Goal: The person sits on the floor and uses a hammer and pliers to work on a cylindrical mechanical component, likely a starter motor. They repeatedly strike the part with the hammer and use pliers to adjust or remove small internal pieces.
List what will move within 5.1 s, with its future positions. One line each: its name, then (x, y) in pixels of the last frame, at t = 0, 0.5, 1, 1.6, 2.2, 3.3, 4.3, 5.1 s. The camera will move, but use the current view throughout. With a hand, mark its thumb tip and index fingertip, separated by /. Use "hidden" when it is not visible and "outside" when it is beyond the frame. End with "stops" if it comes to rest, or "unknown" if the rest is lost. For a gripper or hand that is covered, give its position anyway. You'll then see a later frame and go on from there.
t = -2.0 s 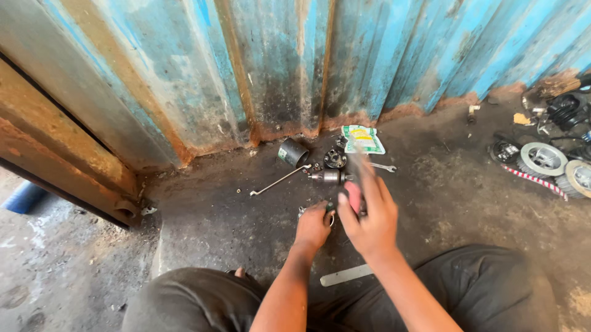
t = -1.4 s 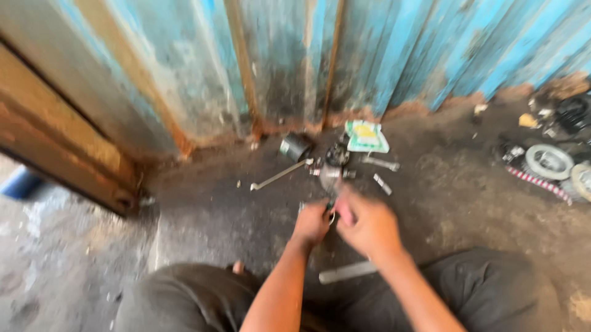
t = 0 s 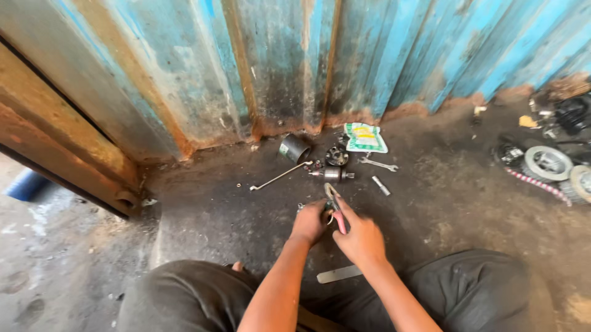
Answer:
red-handled pliers: (337, 210) (336, 185) (354, 208) (369, 179) (332, 214) (389, 184) (360, 208) (360, 208)
green-handled screwdriver: hidden (328, 205) (327, 206) (327, 209) hidden (327, 204) (326, 197) (389, 155)
left hand: (329, 212)/(330, 202) (329, 216)/(328, 212) (330, 211)/(328, 202) (327, 216)/(324, 212) (326, 217)/(328, 207) (329, 211)/(327, 203) (319, 224)/(321, 199) (325, 220)/(327, 197)
right hand: (336, 221)/(333, 188) (345, 206)/(339, 172) (346, 212)/(352, 185) (362, 205)/(368, 191) (333, 225)/(338, 185) (381, 204)/(394, 164) (321, 200)/(322, 192) (398, 150)/(400, 152)

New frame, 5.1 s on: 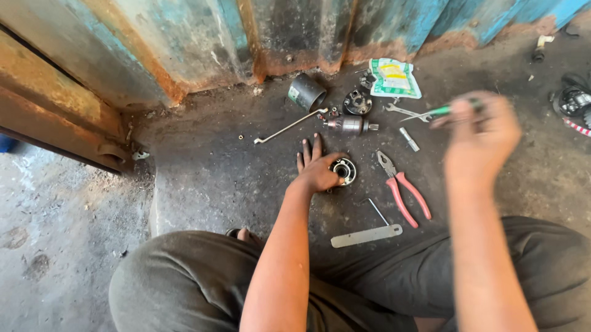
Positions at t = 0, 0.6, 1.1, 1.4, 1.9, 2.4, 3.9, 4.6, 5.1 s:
red-handled pliers: (398, 183) (398, 183) (398, 183) (398, 183) (398, 183) (398, 183) (406, 195) (385, 181) (372, 195)
green-handled screwdriver: (443, 111) (372, 151) (365, 154) (363, 156) (361, 155) (357, 156) (349, 165) (349, 165) (345, 165)
left hand: (343, 185)/(346, 157) (296, 151)/(292, 138) (308, 142)/(294, 129) (311, 142)/(294, 130) (316, 142)/(299, 127) (318, 141)/(299, 121) (354, 173)/(349, 161) stops
right hand: (458, 105)/(459, 107) (372, 146)/(375, 141) (360, 155)/(363, 149) (359, 154)/(362, 149) (357, 156)/(360, 150) (355, 157)/(359, 149) (390, 214)/(414, 185) (374, 189)/(372, 135) (366, 202)/(370, 163)

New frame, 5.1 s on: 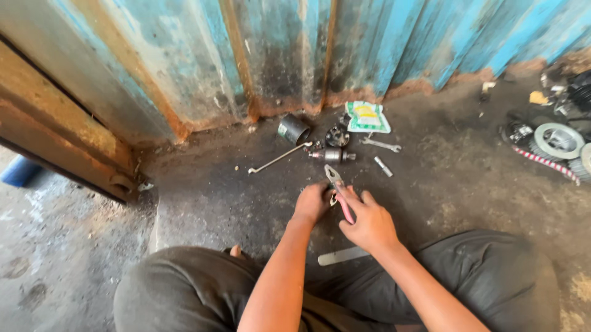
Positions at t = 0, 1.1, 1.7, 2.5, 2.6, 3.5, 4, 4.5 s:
red-handled pliers: (341, 196) (348, 183) (368, 154) (363, 157) (373, 185) (379, 183) (359, 185) (358, 185)
left hand: (336, 191)/(333, 185) (336, 199)/(335, 187) (337, 196)/(335, 188) (338, 192)/(335, 187) (337, 190)/(335, 187) (304, 189)/(308, 169) (305, 167)/(301, 150) (336, 191)/(334, 177)
right hand: (346, 214)/(346, 180) (345, 212)/(344, 169) (366, 189)/(378, 152) (361, 194)/(373, 152) (349, 200)/(354, 168) (375, 205)/(382, 172) (361, 208)/(366, 179) (360, 208)/(365, 178)

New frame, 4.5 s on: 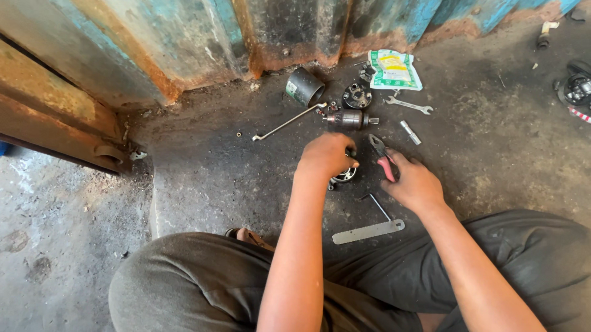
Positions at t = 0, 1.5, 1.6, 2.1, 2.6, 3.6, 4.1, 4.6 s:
red-handled pliers: (383, 160) (393, 159) (394, 159) (401, 172) (395, 150) stops
green-handled screwdriver: (350, 152) (370, 145) (374, 142) (378, 139) (347, 133) (354, 135) stops
left hand: (357, 166)/(354, 149) (370, 155)/(363, 152) (374, 156)/(368, 151) (381, 151)/(373, 146) (353, 141)/(340, 145) (362, 140)/(351, 138) (366, 145)/(354, 144) (365, 143)/(351, 143)
right hand: (383, 185)/(390, 149) (379, 165)/(389, 137) (379, 163)/(386, 139) (386, 156)/(386, 143) (386, 164)/(383, 151) (379, 175)/(375, 158) stops

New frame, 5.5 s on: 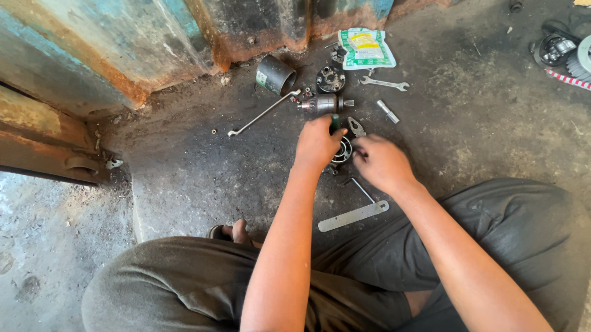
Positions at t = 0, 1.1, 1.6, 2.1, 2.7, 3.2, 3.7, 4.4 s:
red-handled pliers: (357, 131) (394, 143) (443, 85) (407, 106) (353, 135) (397, 100) (495, 40) (361, 130)
green-handled screwdriver: (334, 124) (345, 131) (347, 131) (343, 140) (340, 145) (345, 134) (342, 144) (346, 142)
left hand: (344, 131)/(333, 129) (349, 139)/(343, 126) (350, 139)/(343, 129) (349, 143)/(341, 139) (348, 140)/(345, 134) (346, 145)/(343, 138) stops
right hand: (357, 157)/(359, 147) (390, 132)/(383, 133) (412, 120)/(453, 51) (385, 130)/(417, 75) (352, 153)/(343, 117) (379, 140)/(391, 82) (421, 104)/(469, 40) (365, 149)/(363, 99)

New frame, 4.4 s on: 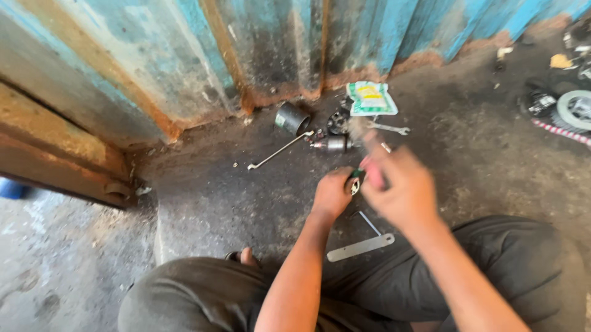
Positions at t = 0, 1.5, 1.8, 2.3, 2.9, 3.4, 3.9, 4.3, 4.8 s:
red-handled pliers: (370, 161) (373, 174) (395, 171) (368, 174) (421, 158) (375, 172) (391, 178) (407, 217) (407, 217)
green-handled screwdriver: (356, 173) (357, 169) (359, 168) (357, 172) (357, 164) (357, 171) (358, 171) (358, 171) (357, 161)
left hand: (354, 179)/(353, 172) (356, 179)/(355, 168) (356, 177)/(355, 166) (355, 180)/(355, 169) (355, 174)/(353, 164) (358, 179)/(355, 167) (351, 180)/(351, 152) (360, 207)/(333, 154) (360, 199)/(342, 162)
right hand: (373, 179)/(372, 138) (376, 194)/(369, 162) (374, 176)/(381, 147) (374, 194)/(366, 149) (381, 165)/(385, 142) (377, 188)/(371, 152) (389, 190)/(391, 170) (357, 177)/(360, 154) (357, 150)/(360, 150)

